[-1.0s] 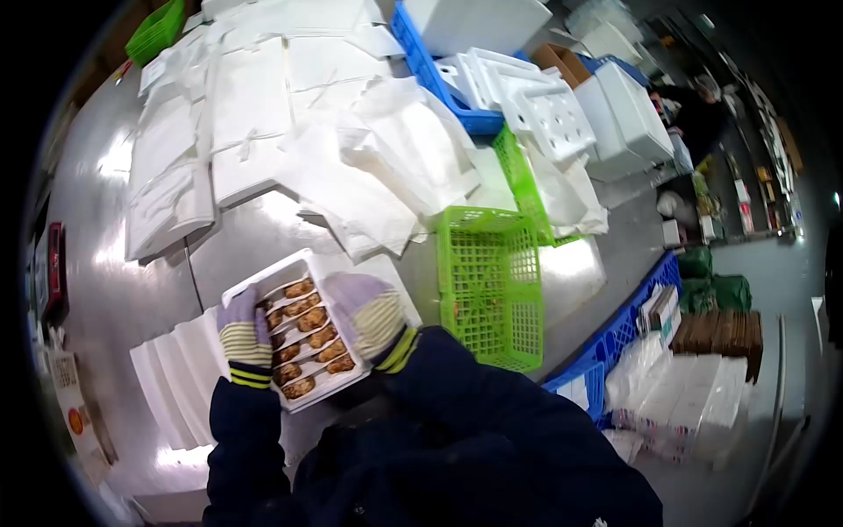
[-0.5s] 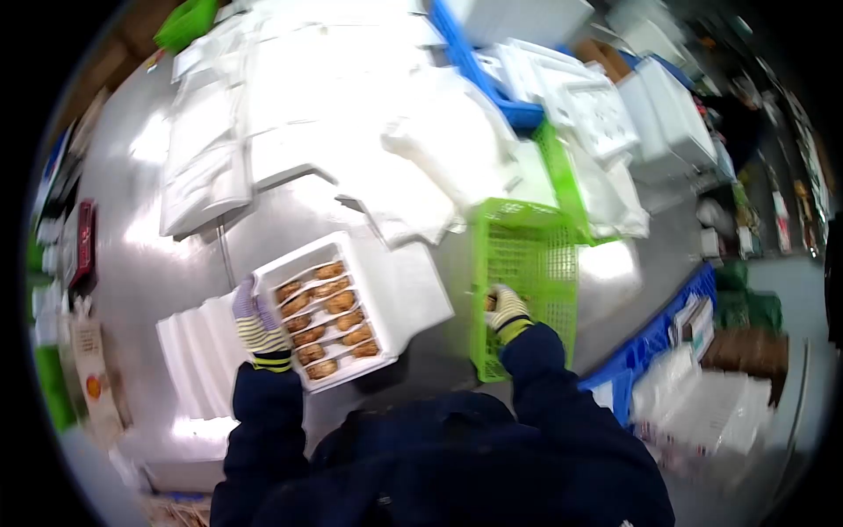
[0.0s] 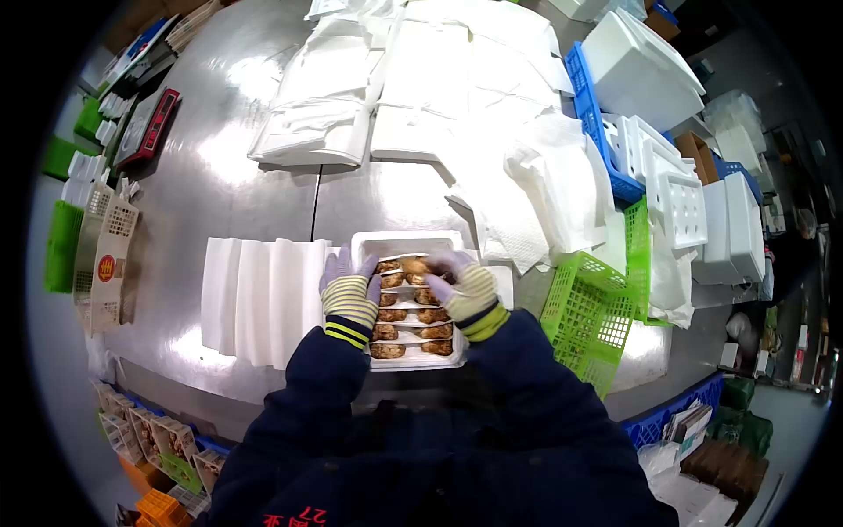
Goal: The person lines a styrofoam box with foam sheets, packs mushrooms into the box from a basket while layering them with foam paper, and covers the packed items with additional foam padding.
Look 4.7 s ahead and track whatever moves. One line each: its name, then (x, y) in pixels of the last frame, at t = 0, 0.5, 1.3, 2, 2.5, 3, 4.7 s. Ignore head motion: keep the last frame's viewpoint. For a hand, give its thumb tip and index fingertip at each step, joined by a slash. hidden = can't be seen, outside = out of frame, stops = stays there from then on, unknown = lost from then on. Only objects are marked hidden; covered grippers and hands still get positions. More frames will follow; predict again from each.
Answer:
brown mushroom: (416, 266) (385, 253) (382, 251) (382, 251) (382, 251) (382, 251) hidden
brown mushroom: hidden hidden (557, 305) (429, 249) (428, 249) (431, 248) hidden
white foam liner sheet: (498, 283) (498, 283) (498, 283) (498, 283) (498, 283) (498, 283) (373, 305)
left hand: (377, 281)/(372, 258) (375, 276)/(372, 250) (369, 267)/(371, 245) (426, 286)/(426, 265) (423, 281)/(422, 256) (394, 322)/(396, 290) (326, 323)/(329, 317)
right hand: (435, 277)/(435, 259) (408, 265)/(403, 249) (544, 306)/(551, 297) (437, 261)/(438, 245) (441, 256)/(441, 248) (436, 309)/(429, 292) (383, 329)/(383, 289)

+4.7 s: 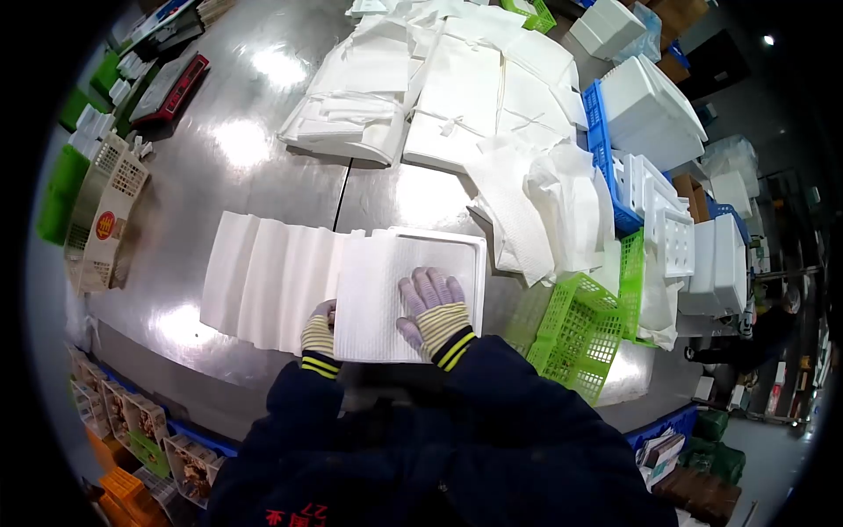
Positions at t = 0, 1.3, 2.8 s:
white foam liner sheet: (393, 298) (418, 299) (435, 298)
left hand: (344, 310)/(345, 305) (361, 312)/(326, 286) (376, 300)/(374, 278)
right hand: (406, 321)/(412, 281) (468, 312)/(479, 283) (455, 318)/(461, 291)

